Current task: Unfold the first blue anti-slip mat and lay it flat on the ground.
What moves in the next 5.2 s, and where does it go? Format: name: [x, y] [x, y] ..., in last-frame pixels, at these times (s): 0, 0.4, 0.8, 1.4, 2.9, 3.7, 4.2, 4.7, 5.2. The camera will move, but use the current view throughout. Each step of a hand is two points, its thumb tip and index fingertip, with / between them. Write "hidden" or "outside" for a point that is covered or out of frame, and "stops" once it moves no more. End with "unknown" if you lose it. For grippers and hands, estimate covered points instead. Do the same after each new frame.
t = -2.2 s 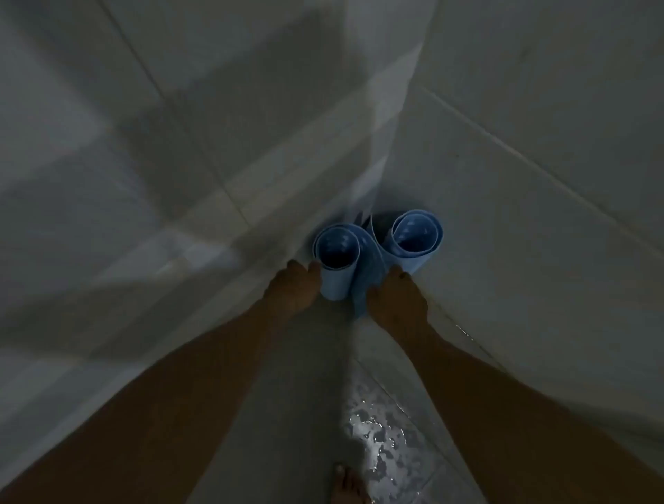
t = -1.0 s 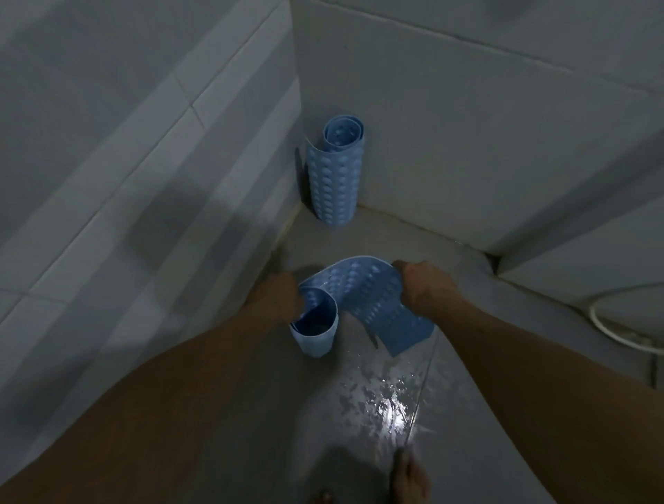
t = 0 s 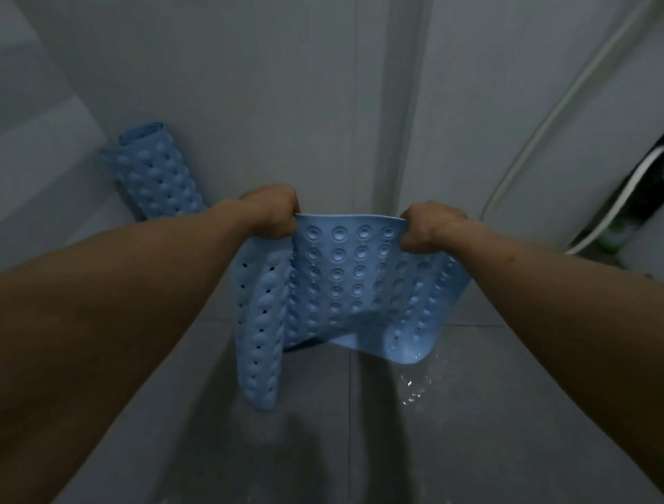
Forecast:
blue anti-slip mat: [340, 286] [344, 293] [338, 295] [368, 251] [357, 373] [362, 373] stops
left hand: [285, 226]/[283, 230] [300, 231]/[271, 246] [197, 292]/[157, 296] [227, 238]/[236, 230] [250, 456]/[278, 426] [264, 387]/[260, 356] [282, 325]/[277, 305] [283, 328]/[284, 310] [283, 325]/[284, 309]
right hand: [403, 244]/[405, 229] [409, 264]/[417, 239] [442, 243]/[456, 220] [527, 219]/[508, 199] [507, 465]/[505, 442] [327, 347]/[332, 321] [296, 326]/[312, 305] stops

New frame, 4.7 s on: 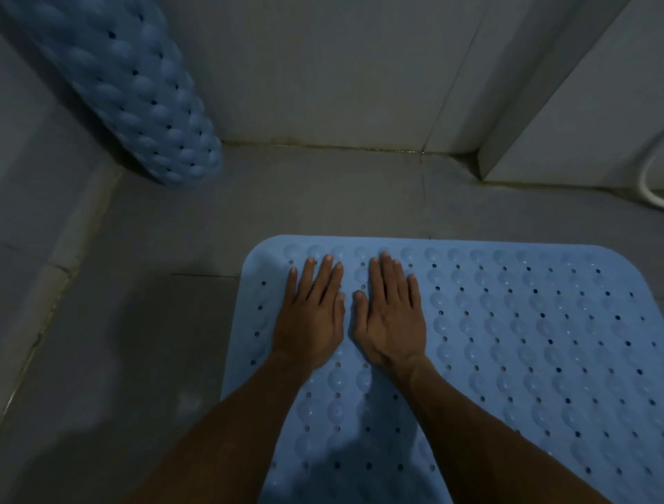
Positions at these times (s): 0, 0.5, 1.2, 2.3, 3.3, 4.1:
left hand: [338, 296]/[335, 266] [338, 293]/[333, 264] [337, 296]/[332, 265] [487, 310]/[467, 275] [522, 311]/[501, 278] [526, 315]/[505, 279]
right hand: [361, 291]/[379, 258] [361, 291]/[381, 257] [359, 291]/[380, 257] [557, 300]/[555, 264] [558, 309]/[564, 275] [558, 310]/[562, 274]

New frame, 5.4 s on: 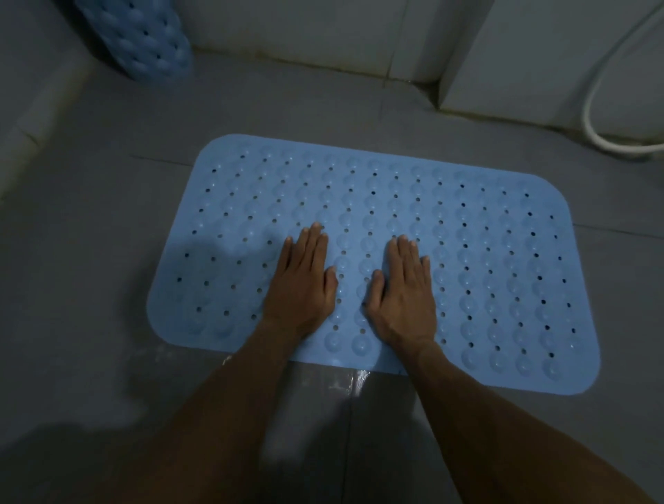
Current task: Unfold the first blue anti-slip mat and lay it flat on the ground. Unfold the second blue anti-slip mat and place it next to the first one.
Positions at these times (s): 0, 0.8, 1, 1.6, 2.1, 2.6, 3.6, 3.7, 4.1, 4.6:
blue anti-slip mat: [140, 36] [140, 36] [140, 36] [140, 36] [140, 36] [140, 36] outside outside outside [243, 48]
left hand: [329, 268]/[319, 236] [321, 270]/[318, 239] [322, 269]/[319, 236] [327, 269]/[320, 235] [326, 272]/[320, 238] [220, 147]/[224, 96] outside outside outside outside
right hand: [378, 271]/[398, 240] [380, 275]/[397, 243] [378, 273]/[398, 241] [378, 275]/[398, 243] [377, 273]/[397, 239] [349, 181]/[376, 148] outside outside outside outside

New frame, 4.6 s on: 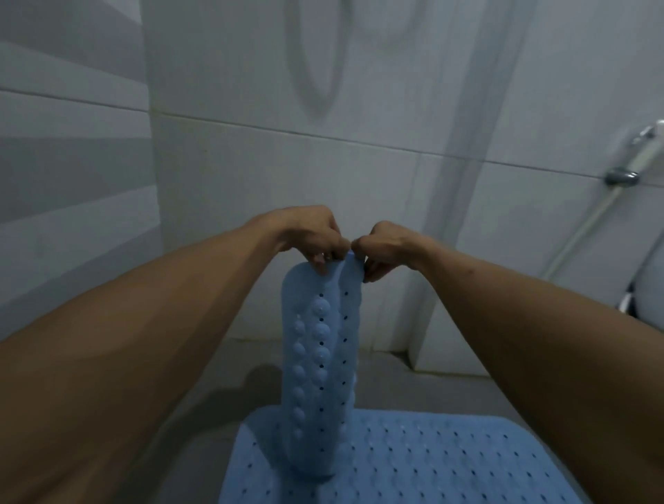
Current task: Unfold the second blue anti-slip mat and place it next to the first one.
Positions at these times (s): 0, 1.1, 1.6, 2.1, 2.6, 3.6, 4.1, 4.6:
blue anti-slip mat: [320, 364] [404, 383] [404, 383] [443, 495] outside outside outside outside
left hand: [346, 251]/[337, 259] [314, 347]/[297, 356] [297, 391]/[273, 372] outside outside outside outside outside
right hand: [360, 252]/[365, 265] [457, 323]/[460, 325] [509, 287]/[506, 275] [624, 471]/[593, 444] outside outside outside outside

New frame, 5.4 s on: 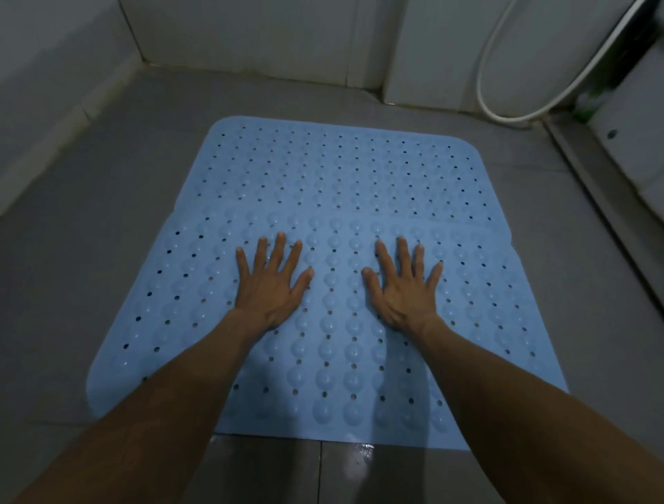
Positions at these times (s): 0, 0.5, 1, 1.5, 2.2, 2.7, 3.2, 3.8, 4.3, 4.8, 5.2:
blue anti-slip mat: [334, 320] [334, 354] [335, 370] [333, 364] [346, 358] stops
left hand: [307, 270]/[294, 238] [305, 304]/[291, 267] [305, 319]/[290, 279] [304, 316]/[291, 277] [242, 294]/[227, 262] [238, 300]/[236, 269] [236, 300]/[234, 267] [237, 298]/[235, 265] [245, 297]/[236, 266] [364, 315]/[349, 281] [431, 322]/[413, 295]
right hand: [366, 271]/[383, 242] [369, 301]/[386, 267] [371, 316]/[389, 279] [369, 312]/[388, 276] [276, 296]/[294, 263] [269, 299]/[292, 269] [274, 301]/[294, 268] [272, 303]/[293, 268] [268, 300]/[291, 268] [435, 317]/[441, 284] [477, 325]/[487, 294]

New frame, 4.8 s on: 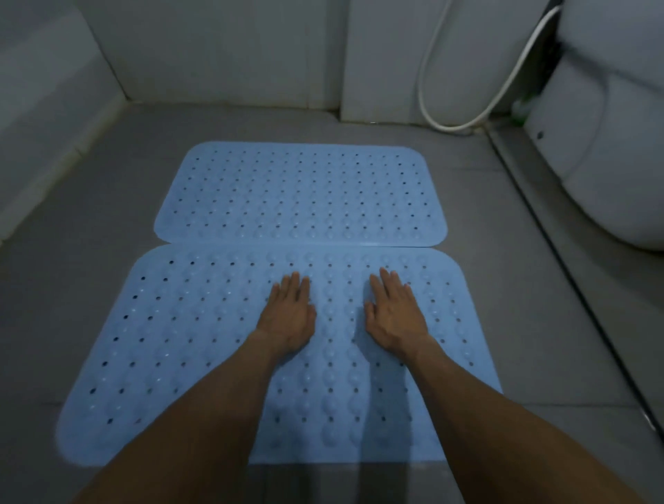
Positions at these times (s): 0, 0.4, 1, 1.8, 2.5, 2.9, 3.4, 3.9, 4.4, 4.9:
left hand: [311, 301]/[300, 275] [371, 304]/[359, 284] [370, 301]/[353, 276] [366, 302]/[354, 277] [335, 323]/[325, 298] [277, 370]/[267, 342] [277, 370]/[267, 339] [275, 369]/[266, 338] [276, 369]/[267, 338] [272, 323]/[270, 294]
right hand: [369, 299]/[376, 271] [408, 305]/[420, 279] [408, 307]/[419, 278] [406, 308]/[417, 278] [395, 310]/[406, 281] [312, 369]/[325, 335] [313, 369]/[326, 335] [312, 365]/[326, 333] [312, 368]/[326, 333] [324, 334]/[331, 315]

